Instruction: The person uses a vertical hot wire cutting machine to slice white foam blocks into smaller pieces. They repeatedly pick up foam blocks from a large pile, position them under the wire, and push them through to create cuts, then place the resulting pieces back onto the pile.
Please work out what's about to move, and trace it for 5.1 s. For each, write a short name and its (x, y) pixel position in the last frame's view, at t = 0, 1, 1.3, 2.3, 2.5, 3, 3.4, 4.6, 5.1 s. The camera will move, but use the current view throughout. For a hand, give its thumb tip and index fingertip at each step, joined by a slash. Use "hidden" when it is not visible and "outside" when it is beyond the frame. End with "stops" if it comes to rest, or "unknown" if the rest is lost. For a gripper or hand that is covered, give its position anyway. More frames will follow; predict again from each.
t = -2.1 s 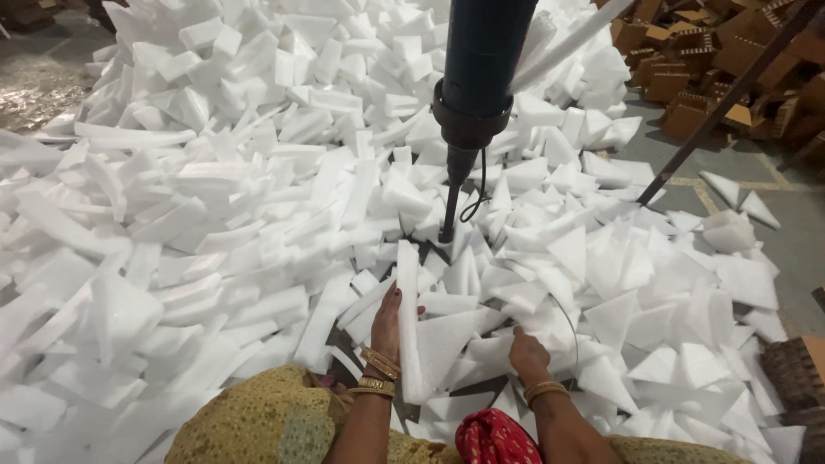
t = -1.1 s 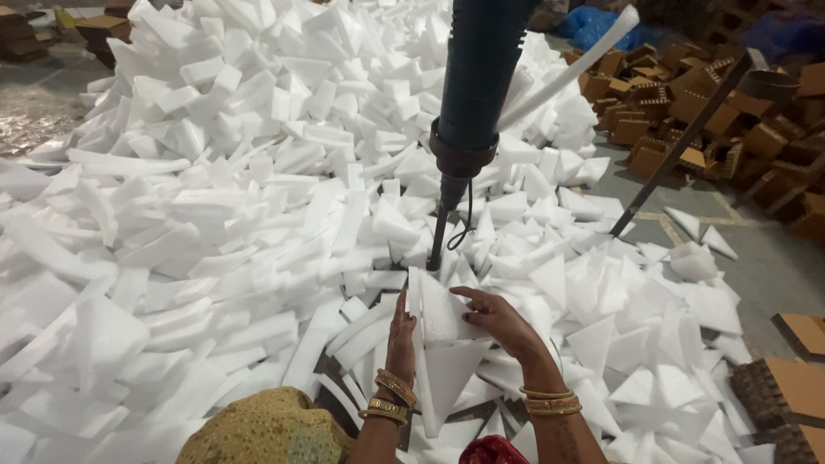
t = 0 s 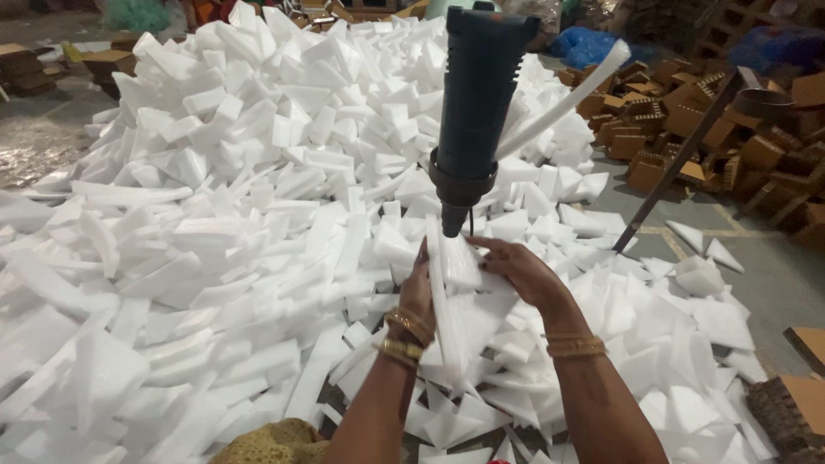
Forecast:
white foam strip with attached triangle: (447, 320) (373, 361) hidden hidden hidden hidden hidden hidden hidden
white foam triangle: (462, 268) (380, 298) hidden hidden hidden hidden hidden hidden hidden
long white foam strip: hidden hidden hidden hidden hidden (495, 406) (477, 397) (464, 389) (461, 390)
white foam triangle: hidden hidden hidden hidden hidden hidden hidden (522, 369) (501, 335)
left hand: (428, 256)/(432, 236) (247, 277)/(243, 272) (80, 325)/(83, 343) (401, 378)/(381, 352) (410, 396)/(395, 371) (486, 422)/(465, 395) (484, 382)/(480, 385) (457, 360)/(463, 363) (449, 354)/(458, 351)
right hand: (483, 266)/(468, 243) (490, 316)/(487, 306) (551, 370)/(579, 360) (537, 390)/(567, 380) (538, 381)/(562, 385) (535, 384)/(544, 392) (523, 390)/(548, 375) (541, 376)/(540, 374) (537, 335)/(532, 330)

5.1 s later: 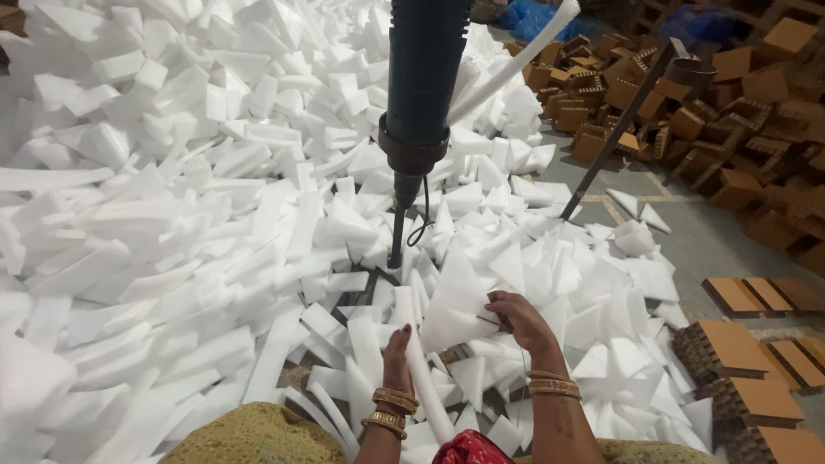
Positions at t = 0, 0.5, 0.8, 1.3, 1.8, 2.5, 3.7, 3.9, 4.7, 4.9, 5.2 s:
long white foam strip: (419, 363) (435, 370) (443, 387) (436, 377) (426, 358) (415, 364) (404, 342) (399, 366) (352, 357) (367, 355) (376, 357)
white foam triangle: (456, 307) (459, 319) (467, 322) (470, 313) (441, 311) (430, 315) (419, 293) (414, 314) (387, 360) (403, 364) (411, 374)
left hand: (405, 330)/(415, 326) (435, 341)/(437, 339) (454, 352)/(451, 358) (441, 342)/(438, 340) (417, 320)/(412, 300) (397, 315)/(395, 294) (383, 288)/(390, 269) (379, 309)/(381, 291) (346, 327)/(335, 312) (364, 325)/(361, 304) (373, 324)/(371, 306)
right hand: (490, 305)/(486, 300) (479, 317)/(474, 310) (489, 326)/(486, 317) (504, 317)/(498, 307) (460, 317)/(450, 292) (447, 321)/(435, 295) (437, 294)/(427, 272) (431, 316)/(415, 290) (430, 329)/(430, 302) (460, 393)/(467, 367) (457, 371)/(466, 353)

